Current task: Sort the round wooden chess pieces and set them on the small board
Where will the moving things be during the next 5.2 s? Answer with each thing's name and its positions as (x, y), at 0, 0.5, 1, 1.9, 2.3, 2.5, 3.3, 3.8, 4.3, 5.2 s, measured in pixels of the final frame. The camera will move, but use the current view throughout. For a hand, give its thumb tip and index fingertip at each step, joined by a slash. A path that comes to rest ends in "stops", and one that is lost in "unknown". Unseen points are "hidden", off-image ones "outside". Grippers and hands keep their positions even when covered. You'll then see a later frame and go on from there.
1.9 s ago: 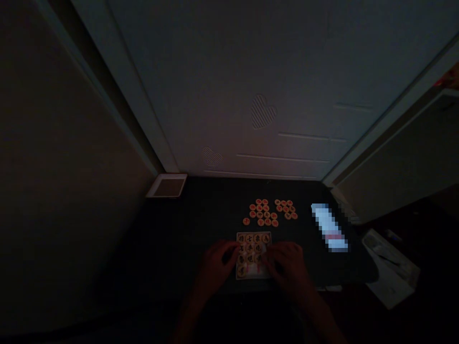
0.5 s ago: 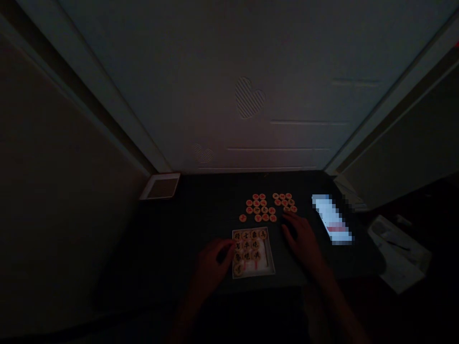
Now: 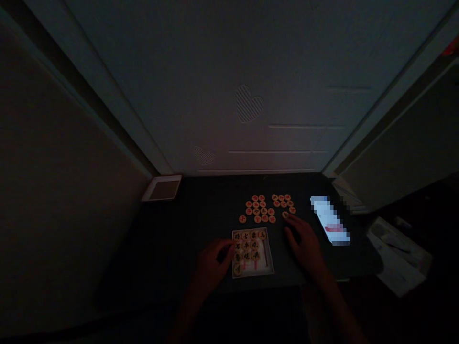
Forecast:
round wooden chess piece: (285, 214) (287, 222) (286, 231) (274, 255) (272, 255) (271, 254) (270, 253) (270, 255) (268, 257) (272, 254)
left hand: (232, 249)/(235, 245) (233, 248)/(235, 245) (241, 249)/(245, 246) (270, 253)/(273, 249) (268, 252)/(269, 250) (269, 256)/(272, 250) (269, 259)/(271, 250) (267, 262)/(270, 251) (265, 262)/(268, 255) (234, 255)/(237, 255)
right hand: (287, 231)/(285, 220) (288, 234)/(285, 223) (288, 237)/(286, 230) (276, 264)/(272, 252) (275, 263)/(272, 252) (274, 263)/(273, 254) (276, 263)/(272, 253) (273, 262)/(271, 254) (269, 263)/(267, 255) (268, 259)/(268, 249)

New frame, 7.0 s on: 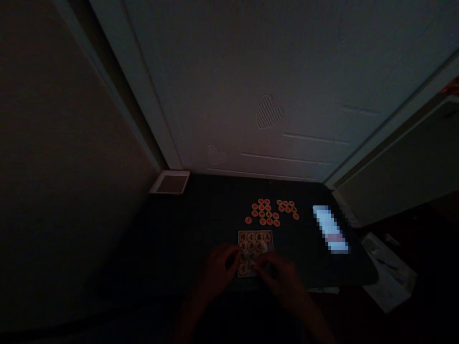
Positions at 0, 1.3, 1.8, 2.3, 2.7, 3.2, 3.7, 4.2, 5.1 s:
round wooden chess piece: (280, 203) (280, 203) (280, 203) (280, 203) (280, 203) (278, 201) (275, 195) (279, 205) (269, 264)
left hand: (239, 255)/(243, 254) (239, 255)/(243, 255) (239, 254)/(242, 255) (237, 251)/(240, 250) (266, 215)/(268, 214) (279, 202)/(279, 200) (276, 198)/(275, 195) (282, 209)/(281, 204) (271, 267)/(273, 266)
right hand: (257, 268)/(254, 266) (263, 266)/(257, 265) (270, 259)/(264, 256) (279, 252)/(274, 245) (297, 247)/(292, 242) (307, 245)/(301, 242) (305, 246)/(300, 242) (303, 244)/(300, 241) (274, 269)/(269, 262)

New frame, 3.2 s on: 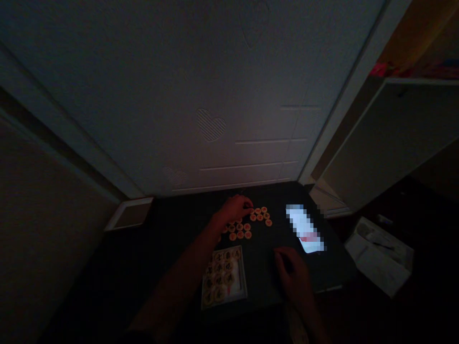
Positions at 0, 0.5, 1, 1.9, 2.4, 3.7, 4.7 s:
round wooden chess piece: (251, 210) (247, 204) (244, 218) (230, 291) (234, 286) (238, 276) (236, 279)
left hand: (252, 211)/(252, 209) (249, 208)/(248, 205) (246, 223)/(246, 217) (229, 296)/(236, 292) (230, 287)/(236, 282) (235, 284)/(240, 272) (231, 283)/(236, 275)
right hand: (278, 256)/(274, 253) (277, 257)/(273, 252) (276, 255)/(274, 251) (234, 297)/(231, 288) (235, 295)/(235, 277) (239, 280)/(241, 274) (236, 288)/(234, 270)

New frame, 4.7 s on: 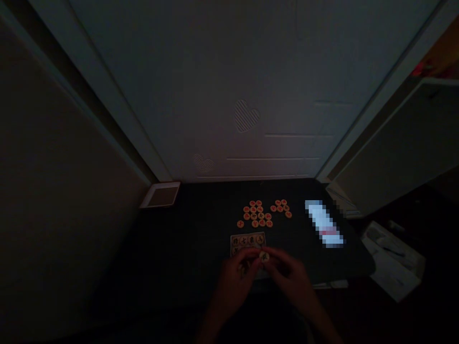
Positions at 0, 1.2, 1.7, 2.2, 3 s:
round wooden chess piece: (264, 257) (263, 256) (266, 257) (275, 250) (275, 250)
left hand: (260, 260)/(263, 253) (260, 258)/(262, 254) (261, 260)/(265, 255) (227, 249)/(229, 245) (231, 261)/(234, 256)
right hand: (266, 264)/(261, 249) (266, 264)/(263, 250) (267, 263)/(264, 251) (276, 253)/(273, 247) (274, 250)/(273, 247)

